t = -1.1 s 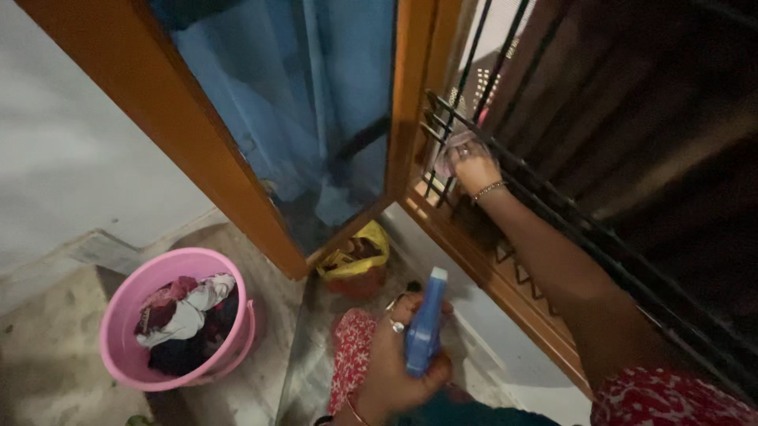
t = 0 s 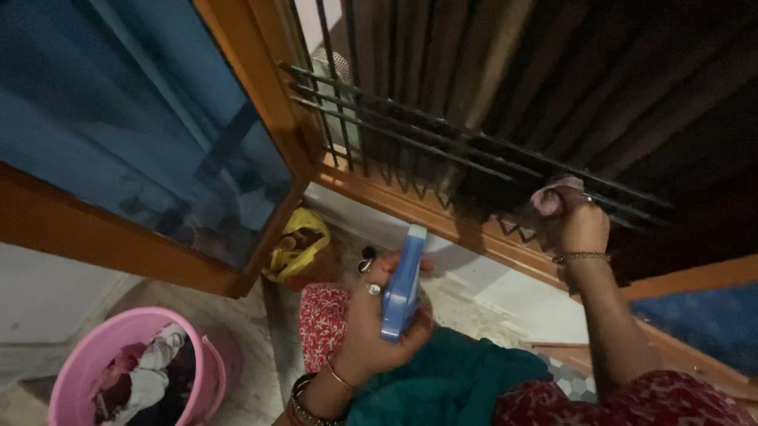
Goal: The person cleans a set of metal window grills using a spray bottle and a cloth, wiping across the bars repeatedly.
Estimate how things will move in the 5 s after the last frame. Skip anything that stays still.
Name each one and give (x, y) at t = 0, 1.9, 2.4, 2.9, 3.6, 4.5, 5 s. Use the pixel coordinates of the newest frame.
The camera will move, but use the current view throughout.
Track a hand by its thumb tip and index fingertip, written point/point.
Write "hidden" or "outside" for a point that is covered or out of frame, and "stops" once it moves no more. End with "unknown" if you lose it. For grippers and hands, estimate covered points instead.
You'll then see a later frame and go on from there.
blue spray bottle: (402, 288) (345, 294) (348, 291) (423, 278) (483, 288) (554, 274) (542, 275)
pink striped cloth: (553, 196) (312, 121) (381, 150) (532, 207) (565, 218) (557, 243) (585, 242)
left hand: (430, 313)/(417, 258) (370, 307)/(351, 263) (370, 310)/(363, 262) (442, 308)/(438, 253) (502, 310)/(507, 263) (568, 299)/(572, 261) (567, 301)/(561, 256)
right hand: (546, 211)/(552, 193) (320, 128)/(308, 120) (391, 159)/(385, 142) (547, 216)/(543, 204) (548, 232)/(551, 211) (563, 237)/(581, 228) (599, 244)/(617, 236)

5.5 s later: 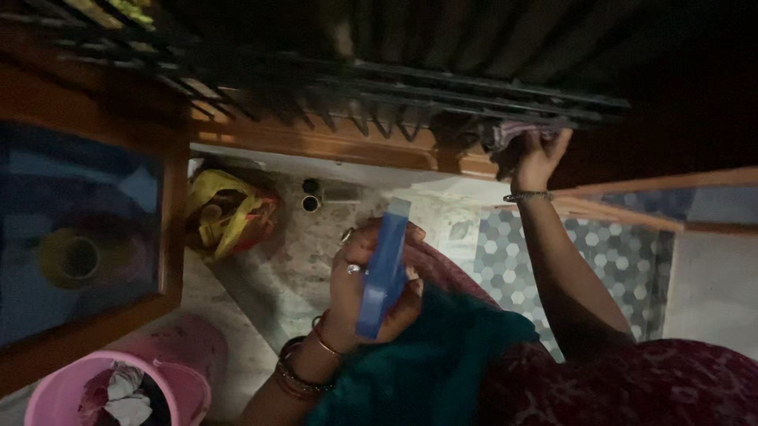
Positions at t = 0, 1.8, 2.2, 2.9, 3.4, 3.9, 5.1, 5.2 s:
blue spray bottle: (383, 273) (411, 359) (405, 396) (416, 372) (430, 420) (487, 380) (579, 407) (569, 395)
pink striped cloth: (516, 133) (489, 92) hidden hidden (423, 152) (482, 148) (508, 136) (513, 131)
left hand: (399, 262)/(409, 231) (442, 371)/(408, 348) (443, 404)/(387, 393) (443, 376)/(387, 371) (457, 421)/(412, 402) (509, 390)/(481, 362) (602, 417)/(572, 393) (590, 408)/(561, 381)
right hand: (529, 133)/(557, 115) (510, 86)/(536, 66) unknown

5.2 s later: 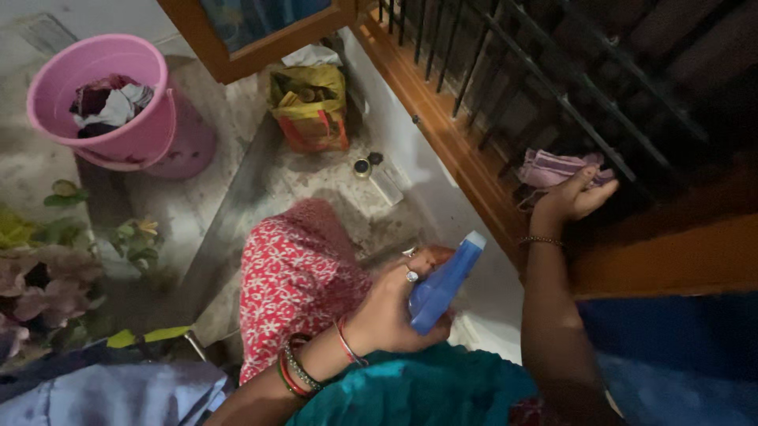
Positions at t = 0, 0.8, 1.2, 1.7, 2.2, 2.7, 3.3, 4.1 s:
blue spray bottle: (443, 285) (443, 139) (438, 160) (429, 164) (418, 158) (430, 157) (428, 166) (426, 164)
pink striped cloth: (557, 170) (540, 155) (504, 186) (494, 181) (498, 179) (531, 133) (525, 131) (502, 143)
left hand: (445, 315)/(452, 262) (450, 157)/(461, 130) (441, 176)/(454, 147) (433, 176)/(444, 151) (421, 172)/(431, 141) (431, 173)/(438, 136) stops
right hand: (594, 166)/(598, 164) (551, 156)/(592, 163) (523, 185)/(552, 193) (511, 180)/(535, 180) (518, 173)/(541, 175) (542, 133)/(575, 136) (545, 128)/(561, 129) (519, 141)/(540, 139)

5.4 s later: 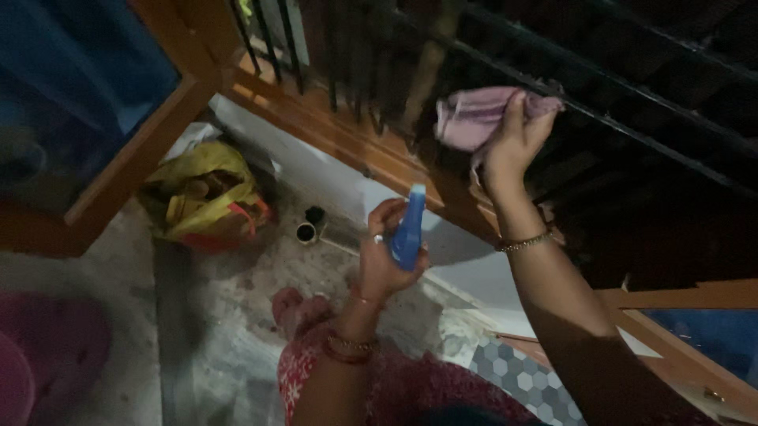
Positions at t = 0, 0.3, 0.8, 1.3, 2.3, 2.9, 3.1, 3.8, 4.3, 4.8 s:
blue spray bottle: (409, 231) (406, 235) (404, 233) (395, 238) (375, 240) (371, 236) (372, 234) (360, 233) (365, 225) (365, 227)
pink striped cloth: (488, 116) (453, 183) (447, 97) (451, 100) (403, 164) (417, 171) (405, 159) (389, 91) (386, 143) (352, 141)
left hand: (425, 244)/(397, 199) (420, 250)/(394, 205) (418, 248)/(392, 203) (412, 250)/(384, 205) (391, 253)/(359, 207) (387, 250)/(355, 205) (387, 248)/(353, 203) (375, 249)/(343, 206) (382, 242)/(348, 195) (384, 242)/(344, 193)
right hand: (513, 105)/(518, 98) (462, 170)/(465, 170) (464, 96)/(466, 98) (476, 86)/(474, 88) (412, 136)/(419, 133) (423, 150)/(432, 140) (412, 152)/(431, 124) (402, 74)/(408, 71) (386, 138)/(396, 131) (361, 110)/(375, 99)

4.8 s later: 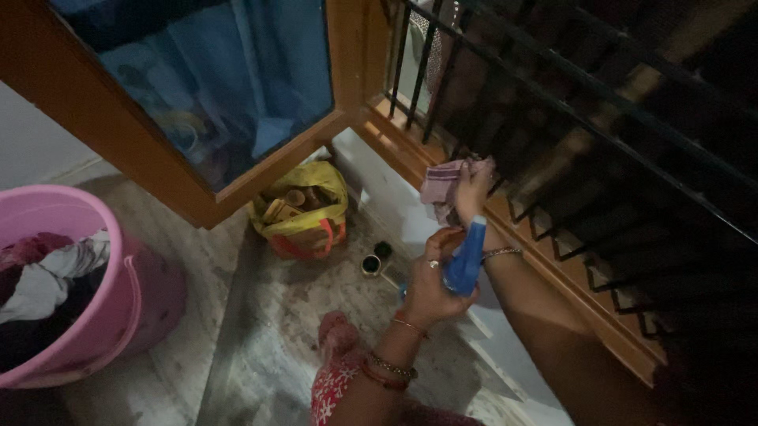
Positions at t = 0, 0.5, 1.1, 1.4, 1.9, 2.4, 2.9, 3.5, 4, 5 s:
blue spray bottle: (464, 259) (458, 251) (457, 248) (460, 249) (445, 243) (431, 248) (442, 247) (439, 248) (436, 249) (435, 253)
pink striped cloth: (450, 182) (457, 182) (454, 128) (443, 174) (464, 106) (416, 158) (416, 142) (405, 80) (400, 158) (376, 110)
left hand: (478, 279)/(455, 225) (470, 270)/(447, 220) (468, 267)/(443, 217) (472, 269)/(446, 218) (461, 262)/(434, 215) (446, 266)/(418, 219) (455, 268)/(429, 217) (457, 267)/(426, 217) (453, 269)/(422, 217) (451, 272)/(420, 222)
right hand: (468, 158)/(482, 152) (479, 158)/(481, 161) (476, 115)/(507, 104) (454, 162)/(465, 155) (449, 98)/(462, 93) (429, 126)/(438, 122) (436, 115)/(442, 107) (426, 53)/(444, 44) (410, 144)/(416, 130) (374, 92)/(371, 98)

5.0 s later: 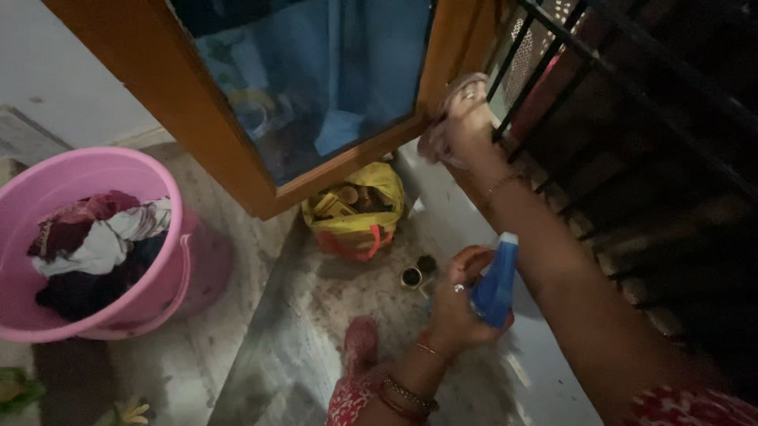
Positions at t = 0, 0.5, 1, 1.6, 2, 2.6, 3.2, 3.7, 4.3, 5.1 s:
blue spray bottle: (495, 284) (479, 287) (500, 288) (492, 298) (502, 277) (507, 285) (522, 288) (506, 277) (518, 285) (524, 298)
pink striped cloth: (450, 118) (481, 230) (752, 319) (635, 304) outside (655, 339) (719, 359) outside (639, 412) outside
left hand: (509, 308)/(484, 248) (459, 267)/(471, 248) (511, 292)/(502, 255) (511, 313)/(497, 268) (520, 297)/(508, 252) (526, 302)/(516, 254) (537, 309)/(531, 261) (522, 299)/(515, 253) (528, 307)/(526, 261) (535, 319)/(537, 272)
right hand: (452, 99)/(447, 105) (490, 240)/(492, 242) (707, 337)/(742, 335) (646, 311)/(656, 301) (752, 368)/outside (675, 358)/(694, 354) (737, 375)/(747, 372) outside outside outside

